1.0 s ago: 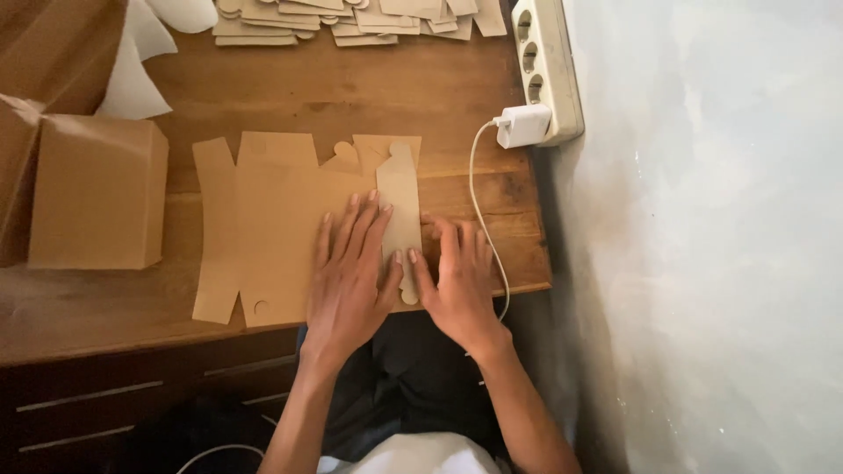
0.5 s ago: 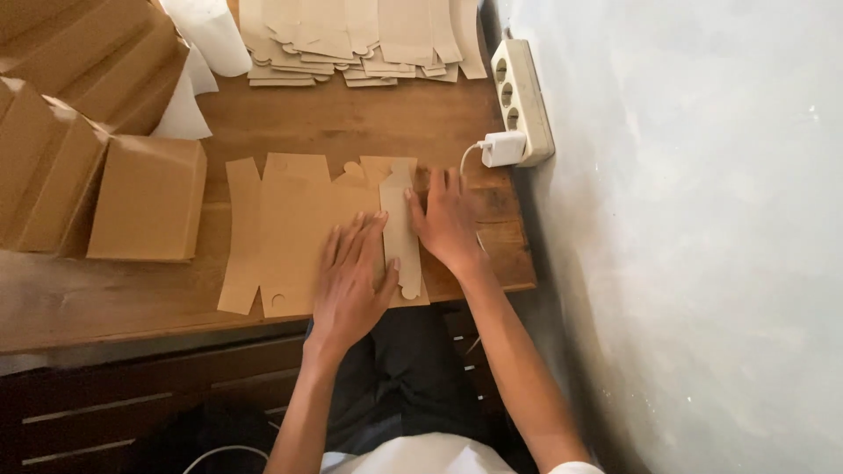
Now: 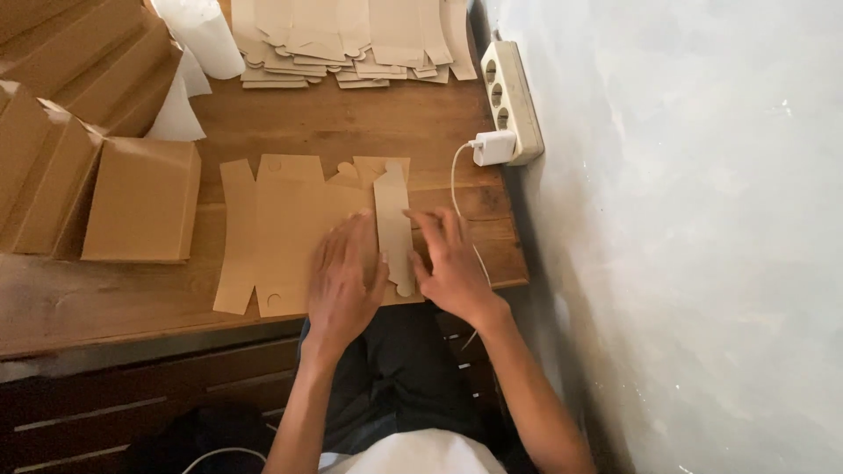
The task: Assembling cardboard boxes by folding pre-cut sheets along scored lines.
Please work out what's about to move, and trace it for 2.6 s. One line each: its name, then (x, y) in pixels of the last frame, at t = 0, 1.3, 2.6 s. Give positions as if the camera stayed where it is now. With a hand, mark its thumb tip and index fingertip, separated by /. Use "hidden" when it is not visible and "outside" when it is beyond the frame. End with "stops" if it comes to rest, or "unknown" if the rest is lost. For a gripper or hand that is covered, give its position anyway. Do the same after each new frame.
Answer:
flat pre-cut cardboard box sheet: (320, 233) (355, 189) (356, 194)
left hand: (381, 255)/(368, 213) (393, 275)/(383, 238) (399, 267)/(356, 224)
right hand: (418, 252)/(406, 219) (426, 269)/(430, 257) (413, 258)/(426, 259)

